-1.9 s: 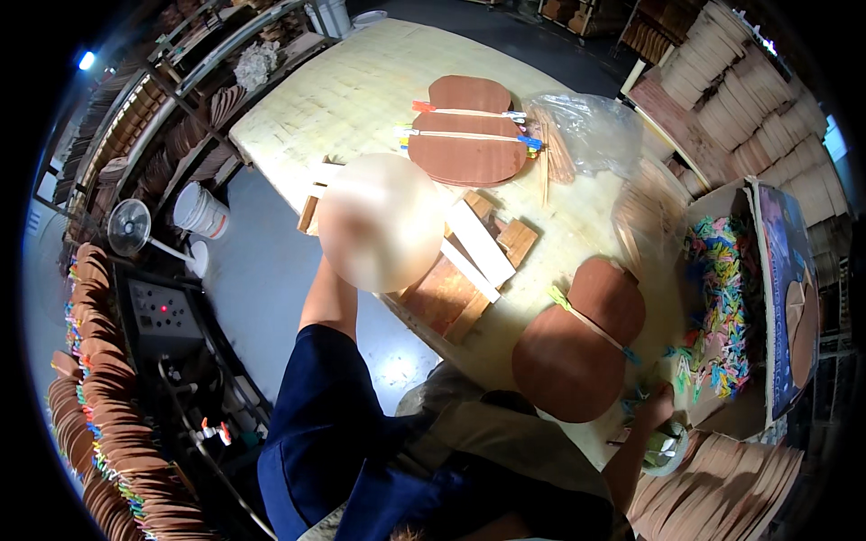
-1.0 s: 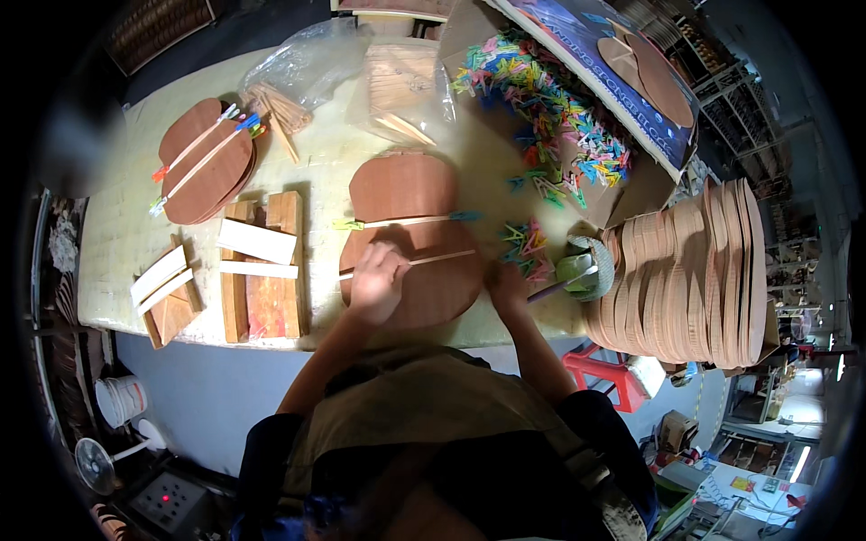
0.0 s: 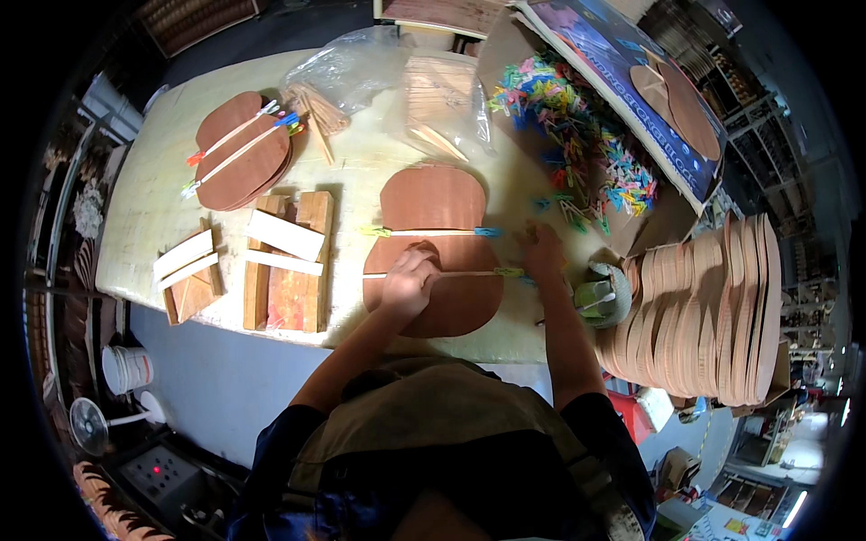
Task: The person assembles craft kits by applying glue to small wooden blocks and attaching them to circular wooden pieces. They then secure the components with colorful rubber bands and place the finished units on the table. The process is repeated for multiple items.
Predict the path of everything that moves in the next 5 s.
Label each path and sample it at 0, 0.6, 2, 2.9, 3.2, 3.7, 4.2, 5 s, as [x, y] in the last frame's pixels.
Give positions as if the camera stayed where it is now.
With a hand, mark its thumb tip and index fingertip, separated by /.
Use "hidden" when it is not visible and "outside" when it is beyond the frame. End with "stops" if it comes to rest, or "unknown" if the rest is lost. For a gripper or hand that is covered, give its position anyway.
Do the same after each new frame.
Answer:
guitar-shaped wooden panel: [433, 250] [433, 250] [247, 139] [232, 147] stops
guitar-shaped wooden panel: hidden hidden hidden [762, 304] [775, 317] [755, 455] [829, 420] [428, 249]
thin wooden brace strip: [433, 275] [416, 278] [249, 144] [233, 152] stops
green plastic clothespin: [509, 272] hidden [301, 112] hidden hidden hidden hidden [282, 117]
yellow-green plastic clothespin: hidden [361, 279] [196, 179] hidden hidden [183, 192] stops
left hand: [434, 273]/[432, 273] [435, 268]/[440, 260] [224, 181]/[214, 195] [706, 363]/[746, 348] [709, 360]/[749, 348] [616, 346]/[654, 327] [543, 291]/[552, 266] [367, 280]/[345, 262]
right hand: [517, 236]/[522, 226] [342, 277]/[346, 276] [647, 333]/[643, 323] [768, 348]/[767, 356] [786, 366]/[783, 364] [722, 470]/[725, 470] [755, 462]/[759, 462] [526, 274]/[531, 259]

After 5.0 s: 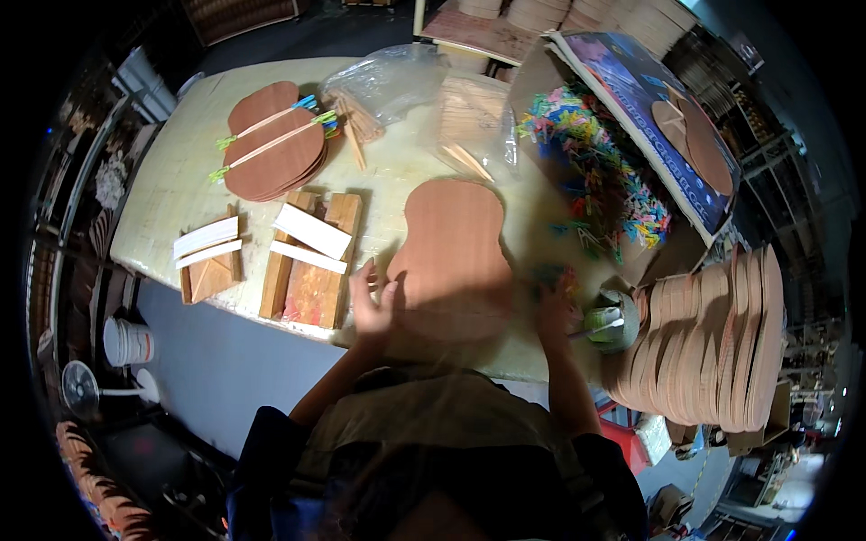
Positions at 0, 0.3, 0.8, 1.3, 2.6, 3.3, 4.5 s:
thin wooden brace strip: hidden hidden [311, 233] [452, 245] stops
blue plastic clothespin: hidden hidden [548, 268] [509, 248] hidden [503, 248] [503, 248]
blue plastic clothespin: hidden hidden hidden hidden [417, 208] [396, 239] [396, 239]
left hand: [387, 285]/[369, 265] [302, 269]/[300, 268] [318, 241]/[320, 242] [459, 246]/[459, 245] [461, 247]/[465, 243] [461, 248]/[463, 244] [253, 238]/[253, 235]
right hand: [539, 297]/[545, 283] [541, 288]/[549, 274] [544, 286]/[553, 269] [517, 248]/[514, 248] [415, 210]/[414, 204] [544, 251]/[569, 241] [518, 294]/[517, 287]

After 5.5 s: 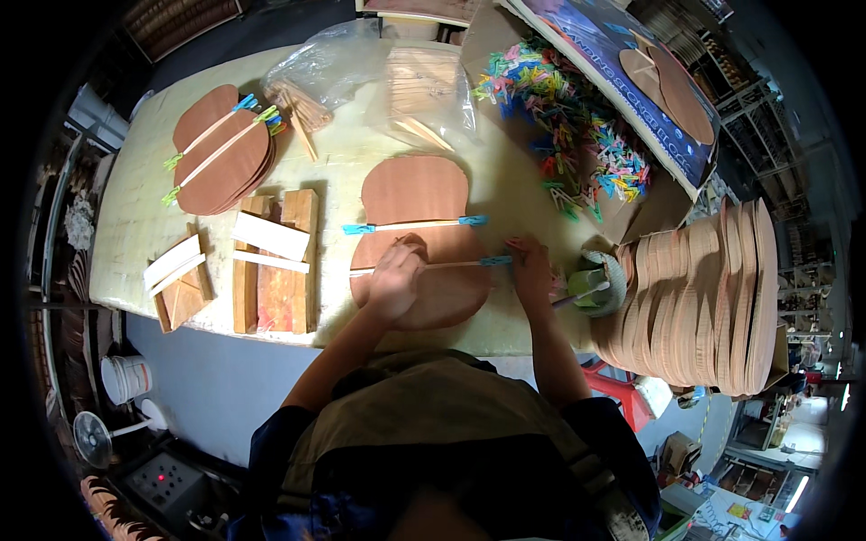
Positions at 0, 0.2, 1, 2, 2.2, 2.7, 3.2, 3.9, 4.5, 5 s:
guitar-shaped wooden panel: [418, 243] [418, 243] [418, 243] [418, 243] [418, 243] [411, 240] [210, 152] [236, 146] stops
guitar-shaped wooden panel: [767, 295] [767, 295] [767, 295] [767, 295] [767, 295] [767, 295] [767, 295] [770, 309] [834, 345] [412, 245]
thin wooden brace strip: [415, 225] [415, 225] [415, 225] [415, 225] [415, 225] [415, 225] [197, 137] [226, 125] stops
thin wooden brace strip: [421, 266] [420, 267] [418, 266] [425, 264] [423, 265] [412, 264] [207, 157] [237, 150] stops
blue plastic clothespin: [472, 220] [472, 220] [472, 220] [472, 220] [472, 220] [472, 220] [236, 107] [272, 91] stops
blue plastic clothespin: [357, 229] [357, 229] [357, 229] [357, 229] [357, 229] [357, 229] [157, 169] [178, 164] stops
blue plastic clothespin: [497, 260] [494, 261] [494, 261] [494, 261] [494, 261] [494, 261] [258, 117] [292, 106] stops
blue plastic clothespin: hidden hidden [429, 196] [338, 271] [338, 271] [338, 271] [154, 202] [173, 202] stops
left hand: [421, 267]/[420, 265] [422, 265]/[420, 264] [422, 270]/[423, 264] [426, 267]/[425, 262] [415, 271]/[418, 262] [379, 310]/[375, 302] [193, 189]/[196, 190] [635, 296]/[678, 272] [730, 317]/[745, 259] [371, 259]/[365, 248]
right hand: [513, 251]/[515, 245] [515, 237]/[516, 230] [428, 198]/[436, 182] [462, 199]/[454, 185] [521, 216]/[519, 198] [773, 337]/[762, 337] [763, 333]/[757, 336] [759, 336]/[760, 347] [809, 379]/[818, 372] [496, 294]/[501, 278]

